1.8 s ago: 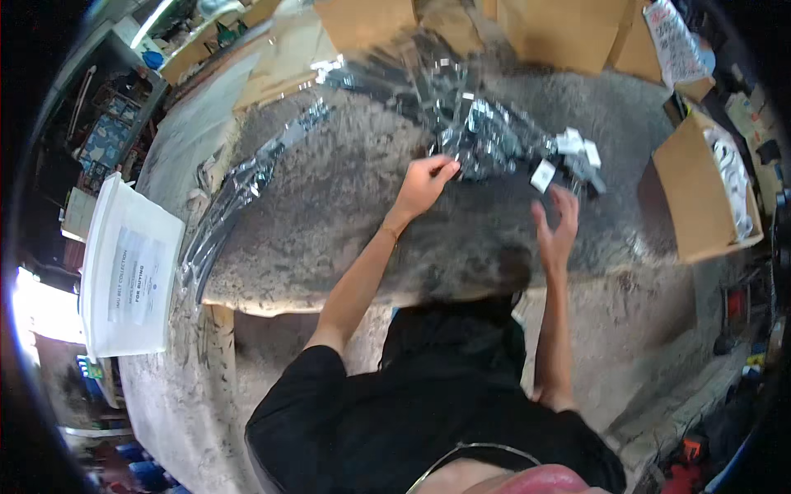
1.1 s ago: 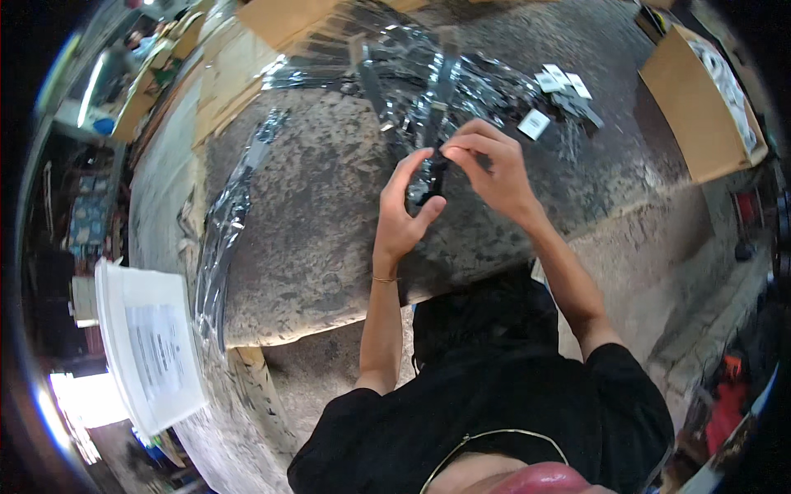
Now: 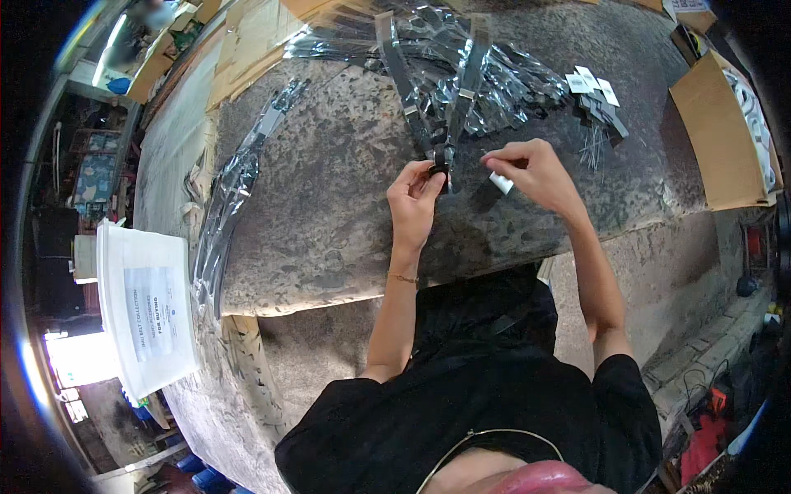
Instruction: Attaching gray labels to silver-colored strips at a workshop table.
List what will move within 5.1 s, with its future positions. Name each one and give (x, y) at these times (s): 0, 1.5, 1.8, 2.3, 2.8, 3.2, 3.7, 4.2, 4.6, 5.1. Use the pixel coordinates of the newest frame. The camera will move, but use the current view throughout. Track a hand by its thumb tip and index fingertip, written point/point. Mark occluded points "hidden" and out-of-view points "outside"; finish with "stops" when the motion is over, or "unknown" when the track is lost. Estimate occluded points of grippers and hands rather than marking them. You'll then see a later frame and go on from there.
plastic-wrapped dark suspender strap: (439, 138) (441, 149) (440, 156) stops
gray label tag: (501, 182) (489, 239) (486, 246) (475, 243) (469, 182) (464, 185) (466, 182) (477, 192) (475, 200) (482, 206)
left hand: (440, 173)/(437, 166) (443, 195)/(440, 192) (443, 198)/(438, 199) (447, 201)/(431, 196) (449, 189)/(454, 178) (448, 183)/(453, 173) (460, 191)/(453, 173) (458, 190)/(452, 175) (463, 193)/(456, 176) (466, 195)/(462, 178)
right hand: (493, 163)/(489, 159) (464, 201)/(464, 210) (465, 212)/(463, 215) (473, 199)/(462, 194) (497, 172)/(491, 168) (472, 187)/(470, 180) (469, 188)/(465, 184) (509, 147)/(506, 141) (483, 191)/(477, 182) (491, 198)/(482, 188)

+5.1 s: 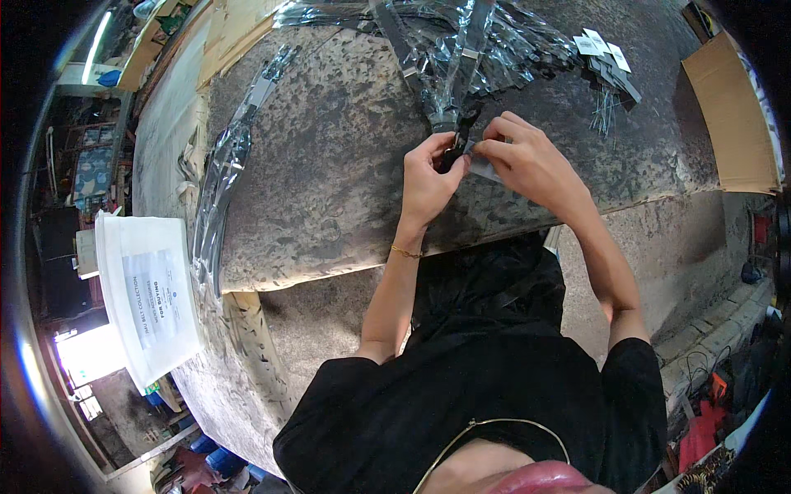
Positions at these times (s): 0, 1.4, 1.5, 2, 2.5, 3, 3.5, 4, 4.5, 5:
gray label tag: (484, 169) (481, 155) (481, 150) (479, 153) (480, 154) (478, 164) (482, 167) (488, 170) stops
right hand: (494, 160)/(484, 149) (493, 160)/(493, 153) (491, 155)/(491, 147) (491, 162)/(490, 152) (494, 149)/(491, 141) (488, 158)/(484, 147) (488, 159)/(482, 149) (493, 159)/(489, 149) (493, 166)/(491, 155) (493, 175)/(492, 164)

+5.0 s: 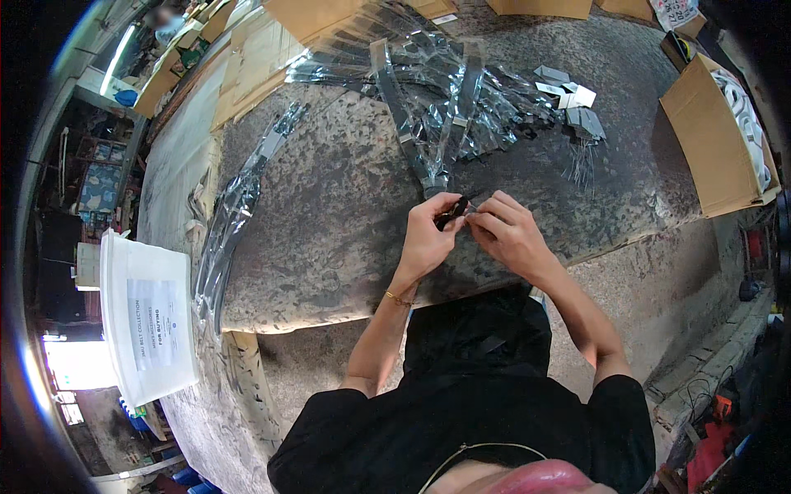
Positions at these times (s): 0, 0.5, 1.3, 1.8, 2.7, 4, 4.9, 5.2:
plastic-wrapped dark suspender strap: (435, 182) (435, 171) (435, 171) (433, 169) (434, 169) (433, 166) (437, 152) (434, 140)
gray label tag: (473, 226) (480, 214) (485, 208) (463, 152) (467, 163) (467, 162) (462, 165) (473, 140)
left hand: (461, 217)/(464, 201) (463, 207)/(461, 194) (470, 201)/(469, 182) (457, 202)/(451, 194) (443, 181)/(455, 186) (449, 183)/(456, 178) (457, 161)/(461, 151) (456, 156)/(454, 153)
right hand: (477, 230)/(476, 220) (487, 216)/(483, 193) (488, 210)/(481, 165) (481, 152)/(486, 139) (481, 157)/(481, 146) (481, 154)/(482, 145) (476, 162)/(477, 147) (487, 140)/(490, 125)

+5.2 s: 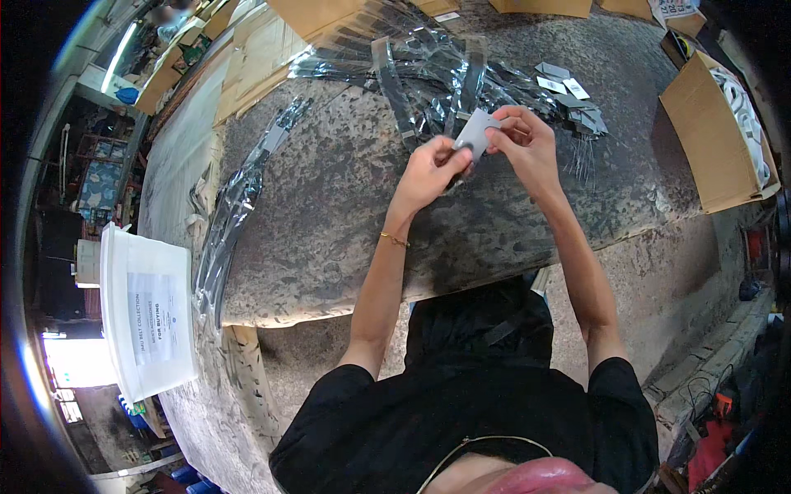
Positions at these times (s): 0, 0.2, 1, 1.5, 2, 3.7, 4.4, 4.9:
plastic-wrapped dark suspender strap: (438, 133) (436, 135) (433, 135) (436, 139) (435, 139) (437, 152) (436, 150) (440, 135)
gray label tag: (476, 133) (465, 138) (470, 141) (477, 140) (463, 146) (466, 162) (464, 170) (492, 122)
left hand: (459, 149)/(457, 146) (462, 168)/(467, 158) (455, 178)/(458, 143) (461, 179)/(458, 151) (466, 178)/(465, 153) (469, 199)/(472, 172) (462, 192)/(466, 166) (484, 143)/(470, 114)
right hand: (490, 134)/(493, 119) (482, 134)/(484, 122) (484, 136)/(489, 125) (486, 132)/(486, 120) (473, 139)/(470, 127) (476, 154)/(479, 146) (474, 163)/(478, 156) (495, 143)/(501, 108)

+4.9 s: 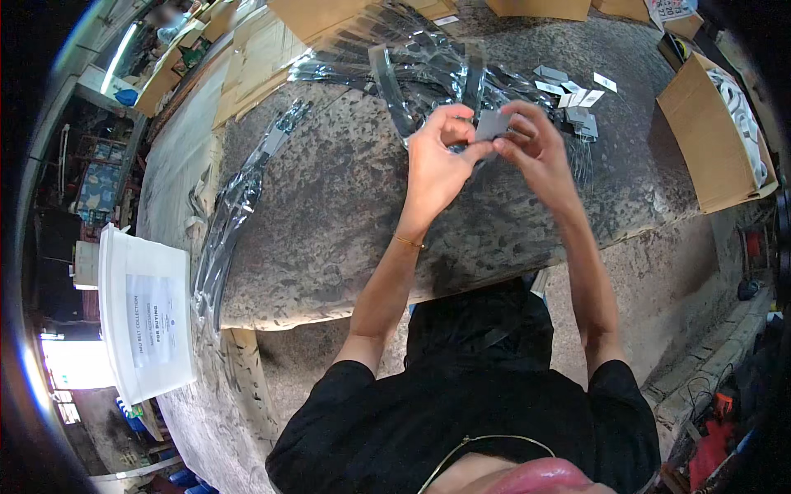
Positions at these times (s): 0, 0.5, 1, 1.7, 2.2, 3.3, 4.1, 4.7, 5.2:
plastic-wrapped dark suspender strap: (440, 138) (464, 91) (436, 154) (438, 171) (436, 172) (460, 150) (484, 150) (474, 150) (462, 168)
gray label tag: (492, 126) outside (464, 9) (461, 66) (457, 79) (476, 50) (495, 35) (491, 49) (466, 67)
left hand: (484, 147)/(470, 117) (473, 78)/(453, 48) (472, 82)/(467, 81) (475, 70)/(483, 80) (472, 80)/(476, 83) (449, 89)/(451, 90) (471, 82)/(462, 68) (474, 89)/(472, 81) (491, 67)/(497, 76)
right hand: (494, 147)/(501, 112) outside (475, 13)/outside (484, 55)/(484, 41) (477, 59)/(485, 59) (504, 18)/(494, 8) (511, 12)/outside (503, 17)/(502, 12) (478, 36)/(483, 28)

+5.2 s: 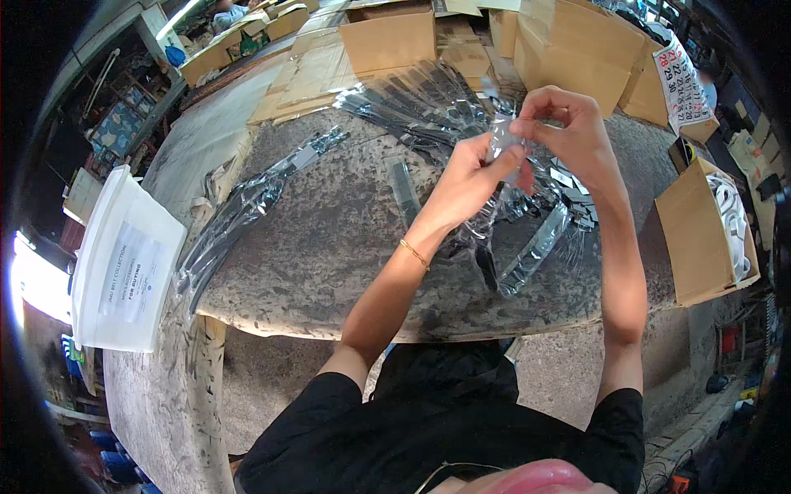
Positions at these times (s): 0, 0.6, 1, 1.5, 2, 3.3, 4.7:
plastic-wrapped dark suspender strap: (480, 226) (470, 229) (470, 225) (459, 245) (462, 250) (458, 258) (468, 195)
gray label tag: (504, 146) (494, 150) (492, 141) (463, 162) (454, 168) (480, 187) (469, 89)
left hand: (524, 150)/(526, 159) (508, 142)/(519, 158) (491, 128)/(504, 159) (454, 134)/(465, 181) (454, 146)/(452, 184) (468, 152)/(493, 176) (473, 123)/(480, 131)
right hand: (520, 123)/(526, 117) (514, 126)/(520, 121) (519, 105)/(515, 109) (487, 137)/(484, 95) (475, 135)/(477, 111) (499, 140)/(497, 138) (473, 10)/(498, 11)

